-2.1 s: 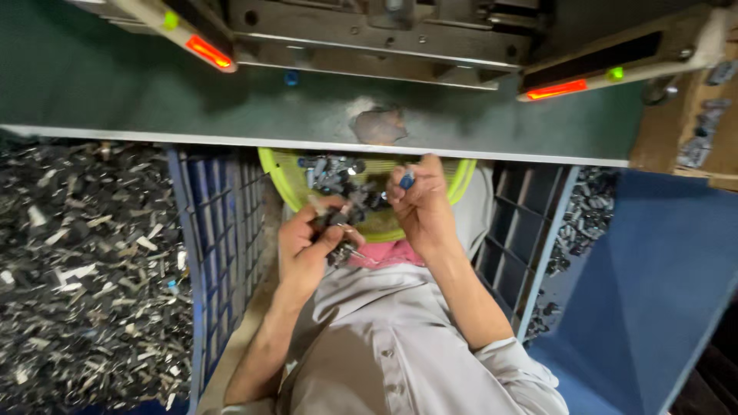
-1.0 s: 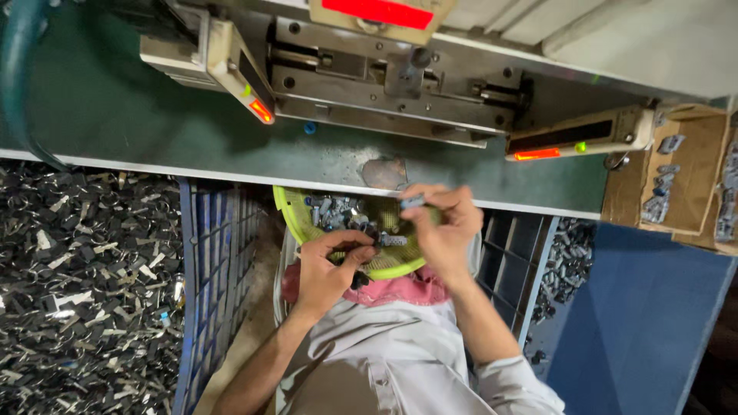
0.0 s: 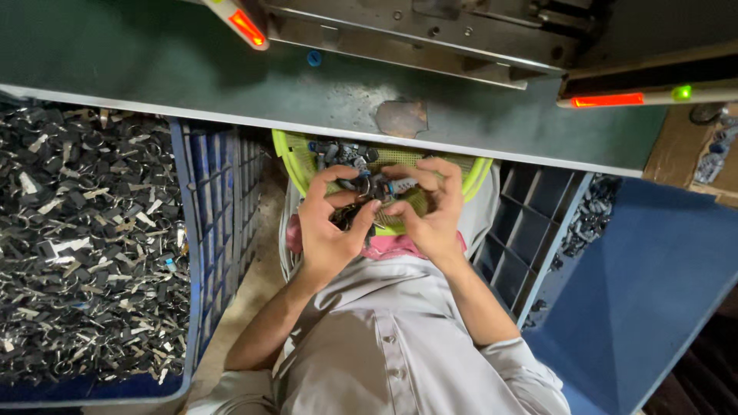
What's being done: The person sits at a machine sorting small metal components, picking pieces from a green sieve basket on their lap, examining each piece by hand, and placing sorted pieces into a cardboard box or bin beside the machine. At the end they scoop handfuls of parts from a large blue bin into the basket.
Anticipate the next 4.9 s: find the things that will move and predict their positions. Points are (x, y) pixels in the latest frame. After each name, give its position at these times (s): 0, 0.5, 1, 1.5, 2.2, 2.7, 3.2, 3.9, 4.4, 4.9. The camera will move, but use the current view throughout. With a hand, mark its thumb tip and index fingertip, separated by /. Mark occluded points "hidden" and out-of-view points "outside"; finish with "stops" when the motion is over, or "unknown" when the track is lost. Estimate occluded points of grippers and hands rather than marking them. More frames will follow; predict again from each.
bunch of black-headed keys: (352, 210) (351, 208) (349, 208) (358, 206) (348, 205) (347, 207) (349, 203) (348, 206) (231, 271) hidden
small metal lock cylinder: (401, 184) (419, 175) hidden hidden hidden hidden hidden hidden hidden hidden
small metal lock cylinder: hidden hidden hidden hidden (385, 188) (489, 72) hidden hidden hidden hidden
small metal lock cylinder: hidden hidden hidden hidden hidden hidden (391, 181) (391, 192) (412, 172) (384, 173)
left hand: (375, 204)/(352, 171) (373, 207)/(353, 177) (370, 207)/(362, 177) (380, 214)/(369, 187) (360, 206)/(361, 191) (363, 200)/(355, 190) (371, 200)/(366, 182) (375, 198)/(371, 188) (187, 287)/(190, 269) (95, 269)/(36, 272)
right hand: (392, 202)/(420, 166) (416, 177)/(433, 169) (487, 20)/(506, 38) (484, 59)/(465, 52) (385, 189)/(404, 174) (482, 68)/(518, 73) unknown

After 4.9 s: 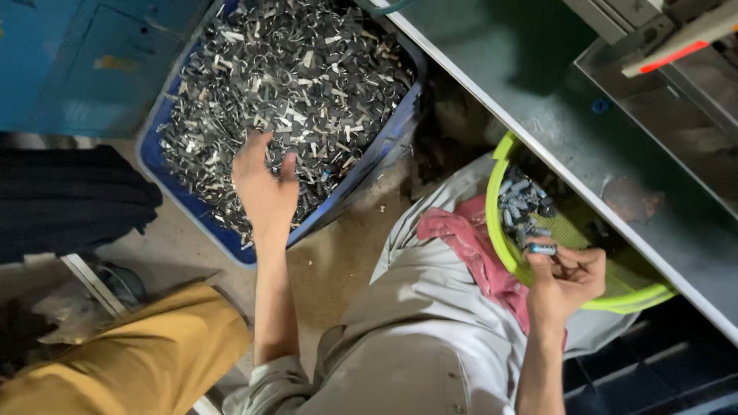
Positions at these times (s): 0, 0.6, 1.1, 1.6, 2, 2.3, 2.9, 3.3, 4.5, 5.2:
small metal lock cylinder: (542, 249) (533, 248) outside hidden hidden hidden hidden hidden hidden hidden
small metal lock cylinder: hidden hidden hidden hidden hidden (570, 268) (568, 262) (585, 275) hidden hidden
small metal lock cylinder: hidden hidden hidden hidden hidden hidden hidden hidden (582, 250) (609, 261)
small bunch of black-headed keys: hidden hidden hidden hidden hidden (543, 248) (556, 249) (575, 267) (548, 226) (546, 246)
left hand: (288, 157)/(261, 132) (329, 103)/(307, 80) (224, 151)/(217, 165) (453, 210)/(465, 201) (523, 225)/(538, 225) (556, 261)/(575, 247) (561, 274)/(580, 251) (560, 258)/(586, 266) (566, 244)/(574, 232) (558, 251)/(562, 242)
right hand: (535, 246)/(565, 255) (525, 248)/(554, 254) outside unknown

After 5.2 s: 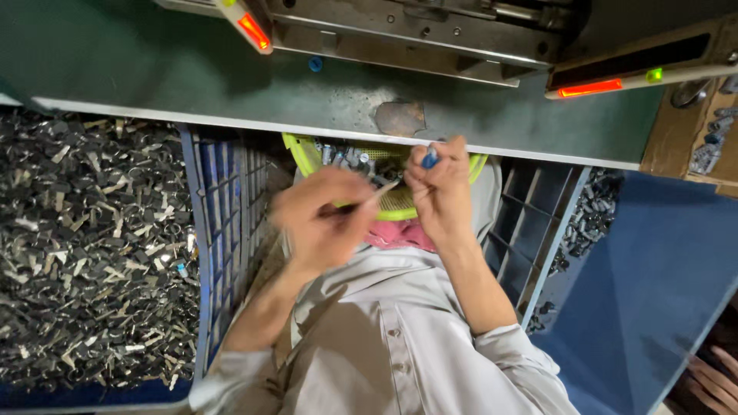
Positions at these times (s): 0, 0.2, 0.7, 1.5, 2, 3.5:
green sieve basket: (383, 173) (383, 173) (367, 184) (376, 185) stops
small metal lock cylinder: (429, 159) (439, 170) (470, 138) outside hidden hidden
left hand: (364, 199)/(358, 193) (210, 189)/(213, 187) (358, 233)/(361, 223) (425, 180)/(426, 175) (387, 207)/(387, 190) (323, 206)/(318, 204)
right hand: (421, 170)/(439, 155) (437, 178)/(447, 162) (458, 141)/(495, 123) (451, 16)/outside (407, 211)/(407, 196) (373, 174)/(378, 170)

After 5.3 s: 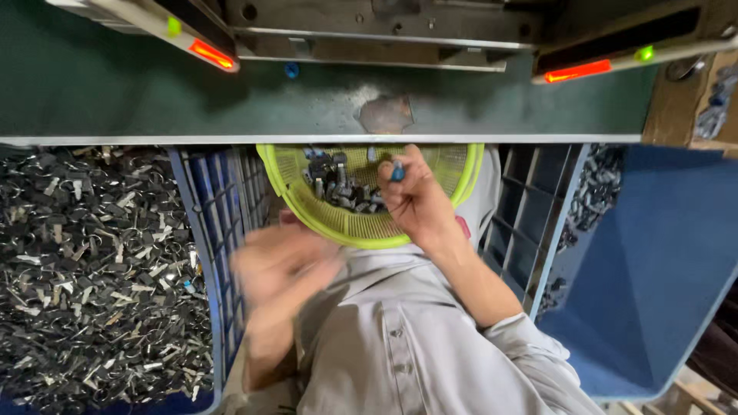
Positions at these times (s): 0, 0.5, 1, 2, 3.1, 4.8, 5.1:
left hand: (333, 256)/(328, 237) (369, 211)/(376, 187) (370, 217)/(377, 211) (410, 204)/(405, 195) (350, 212)/(356, 211) (406, 160)/(406, 156) (420, 222)/(418, 200)

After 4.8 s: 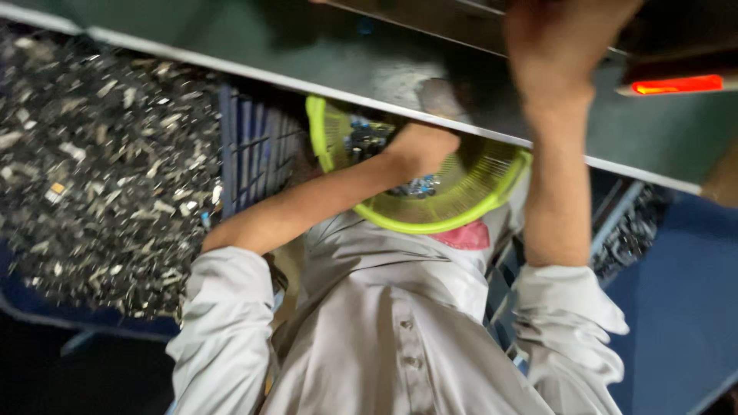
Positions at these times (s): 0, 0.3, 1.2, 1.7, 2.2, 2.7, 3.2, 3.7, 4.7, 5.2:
small metal lock cylinder: hidden hidden hidden hidden hidden (428, 197) (437, 192) (535, 25) hidden hidden
black-headed key: hidden hidden hidden hidden hidden (408, 189) (398, 191) (386, 194) hidden hidden
left hand: (445, 155)/(446, 150) (444, 216)/(449, 194) (408, 200)/(406, 188) (197, 256)/(214, 233) (401, 154)/(404, 150) (416, 206)/(429, 190) (413, 209)/(422, 202) (383, 190)/(386, 186) (179, 179)/(177, 168) (349, 188)/(352, 178)
right hand: (548, 1)/outside outside (440, 178)/(463, 168) (616, 22)/(617, 28) unknown

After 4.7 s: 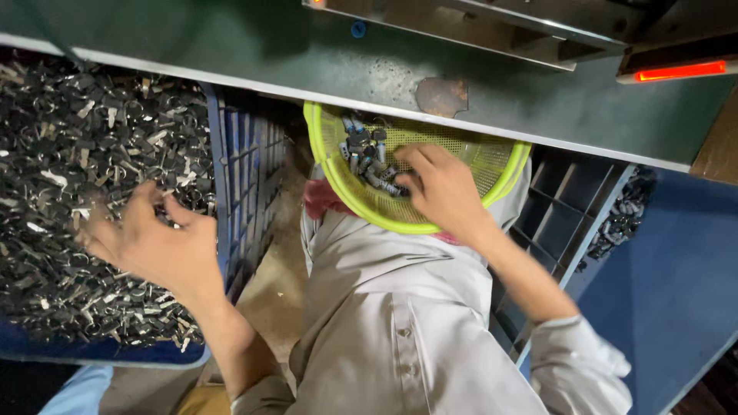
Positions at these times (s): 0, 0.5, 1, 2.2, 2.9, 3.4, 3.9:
left hand: (175, 196)/(172, 185) (349, 192)/(352, 182) (417, 196)/(414, 185) (367, 192)/(377, 198) (400, 193)/(394, 188) (382, 180)/(387, 165) (385, 180)/(389, 178)
right hand: (404, 178)/(400, 155) (410, 169)/(401, 133) (439, 194)/(443, 184) (507, 54)/(508, 50) (417, 183)/(442, 168) unknown

